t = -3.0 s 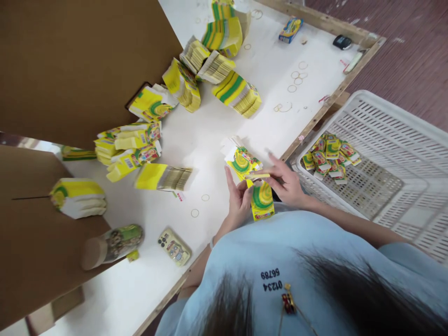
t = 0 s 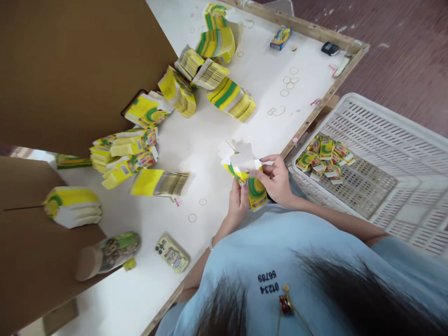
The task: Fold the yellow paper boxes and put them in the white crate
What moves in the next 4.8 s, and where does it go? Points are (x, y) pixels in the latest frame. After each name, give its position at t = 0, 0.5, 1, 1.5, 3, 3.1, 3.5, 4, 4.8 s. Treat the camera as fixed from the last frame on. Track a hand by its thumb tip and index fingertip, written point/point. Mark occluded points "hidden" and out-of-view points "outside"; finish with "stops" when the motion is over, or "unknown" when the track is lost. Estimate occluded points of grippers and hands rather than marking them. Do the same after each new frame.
yellow paper box: (255, 185) (262, 199) (262, 199) (261, 200) hidden hidden hidden hidden hidden
yellow paper box: (233, 163) (233, 163) (233, 163) (233, 163) (250, 176) (253, 179) (261, 198) (262, 200) hidden
left hand: (245, 185)/(247, 170) (251, 193)/(252, 184) (250, 188)/(254, 183) (239, 179)/(238, 164) (245, 177)/(251, 167) unknown
right hand: (252, 170)/(258, 166) (259, 182)/(258, 186) (259, 200)/(251, 178) (266, 184)/(256, 179) (254, 159)/(255, 154) (253, 165)/(258, 155) (261, 179)/(260, 182) (261, 196)/(253, 180) (318, 137)/(323, 121)

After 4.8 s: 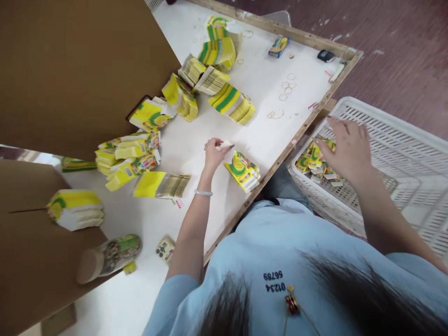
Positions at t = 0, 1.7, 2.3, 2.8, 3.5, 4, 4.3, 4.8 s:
yellow paper box: (239, 167) (259, 164) (255, 196) (260, 202) (259, 205) (330, 167) hidden hidden
yellow paper box: hidden (236, 165) (236, 165) (236, 165) (236, 165) (236, 165) (236, 165) (221, 173)
left hand: (229, 145)/(221, 141) (257, 190)/(255, 165) (243, 191)/(233, 176) (245, 193)/(248, 179) (246, 195)/(250, 182) (233, 147)/(219, 140) (221, 137)/(218, 147) (196, 167)/(204, 160)
right hand: (316, 137)/(322, 122) (255, 164)/(241, 151) (254, 184)/(254, 177) (261, 194)/(253, 184) (261, 202)/(250, 187) (325, 153)/(331, 137) (274, 155)/(271, 141) (213, 174)/(210, 165)

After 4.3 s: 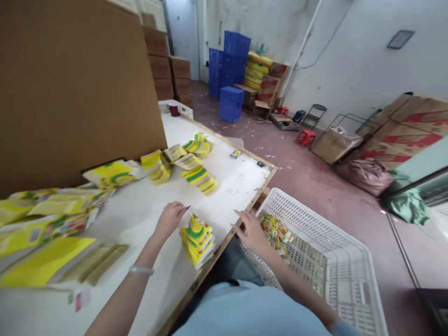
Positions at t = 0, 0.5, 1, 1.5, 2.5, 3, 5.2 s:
yellow paper box: (196, 231) (182, 239) (189, 249) (193, 279) (210, 259) (207, 262) hidden
yellow paper box: hidden hidden hidden hidden (197, 233) (197, 233) (217, 221)
left hand: (192, 205)/(185, 214) (162, 228)/(170, 223) (192, 272)/(182, 242) (187, 272)/(194, 255) (198, 240)/(206, 232) (196, 245)/(204, 238) (209, 234)/(205, 211)
right hand: (233, 224)/(232, 212) (174, 239)/(173, 230) unknown

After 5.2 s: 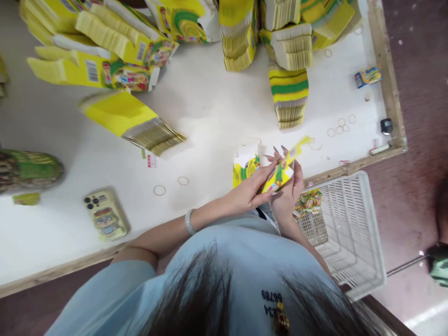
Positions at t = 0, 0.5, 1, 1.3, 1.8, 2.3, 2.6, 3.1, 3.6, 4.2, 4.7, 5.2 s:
yellow paper box: (281, 174) (259, 197) (256, 208) (256, 206) (260, 211) hidden hidden hidden hidden hidden hidden hidden
yellow paper box: (246, 166) (246, 166) (246, 166) (246, 166) (246, 166) (246, 166) (261, 170) (294, 178) (267, 180) (257, 210) (256, 209) (261, 212)
left hand: (275, 199)/(283, 162) (252, 195)/(255, 169) (253, 194)/(262, 178) (255, 194)/(262, 184) (258, 195)/(272, 183) (255, 137)/(250, 143) (257, 143)/(260, 147) (274, 207)/(274, 159) (260, 191)/(269, 183) (253, 201)/(260, 191) (255, 196)/(263, 183) (258, 192)/(268, 174)
right hand: (287, 170)/(284, 156) (269, 188)/(277, 176) (271, 193)/(268, 186) (260, 206)/(261, 186) (271, 199)/(265, 191) (308, 184)/(325, 167) (254, 168)/(263, 151) (291, 180)/(286, 158) (276, 180)/(270, 176) (270, 194)/(266, 193) (259, 206)/(258, 186) (277, 199)/(270, 192)

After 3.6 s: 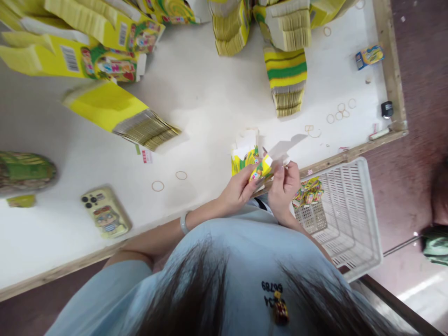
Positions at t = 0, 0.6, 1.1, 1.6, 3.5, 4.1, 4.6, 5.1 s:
yellow paper box: (266, 169) (257, 200) (255, 199) (260, 201) hidden hidden hidden hidden
yellow paper box: (244, 157) (244, 157) (244, 157) (244, 157) (261, 192) (259, 202) (261, 200) (280, 200)
left hand: (259, 181)/(268, 172) (252, 191)/(259, 182) (254, 187)/(261, 173) (257, 182)/(267, 164) unknown
right hand: (275, 169)/(269, 166) (269, 184)/(265, 183) (258, 196)/(257, 176) (276, 188)/(269, 182) (268, 183)/(280, 176) (265, 200)/(262, 186) (263, 198)/(264, 181) (296, 185)/(289, 180)

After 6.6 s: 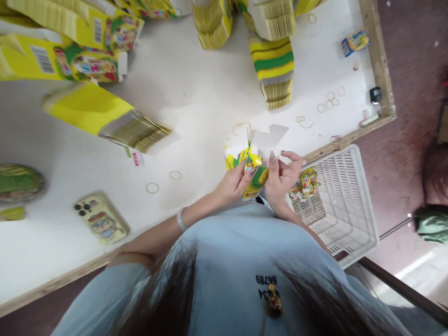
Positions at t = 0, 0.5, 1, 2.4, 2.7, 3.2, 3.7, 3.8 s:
yellow paper box: (257, 175) (253, 193) (254, 192) hidden hidden hidden hidden hidden
yellow paper box: (237, 154) (237, 154) (237, 154) (259, 157) (279, 163) (261, 172) (251, 192) (251, 197)
left hand: (254, 172)/(258, 167) (250, 184)/(256, 172) (250, 180)/(256, 167) (258, 170)/(261, 126) (268, 192)/(275, 143) (255, 173)/(259, 150) (245, 178)/(255, 161) (247, 179)/(260, 165)
right hand: (270, 161)/(278, 154) (266, 174)/(262, 176) (253, 191)/(254, 170) (268, 155)/(270, 138) (280, 160)/(277, 141) (272, 164)/(282, 147) (265, 179)/(258, 170) (255, 197)/(253, 177)

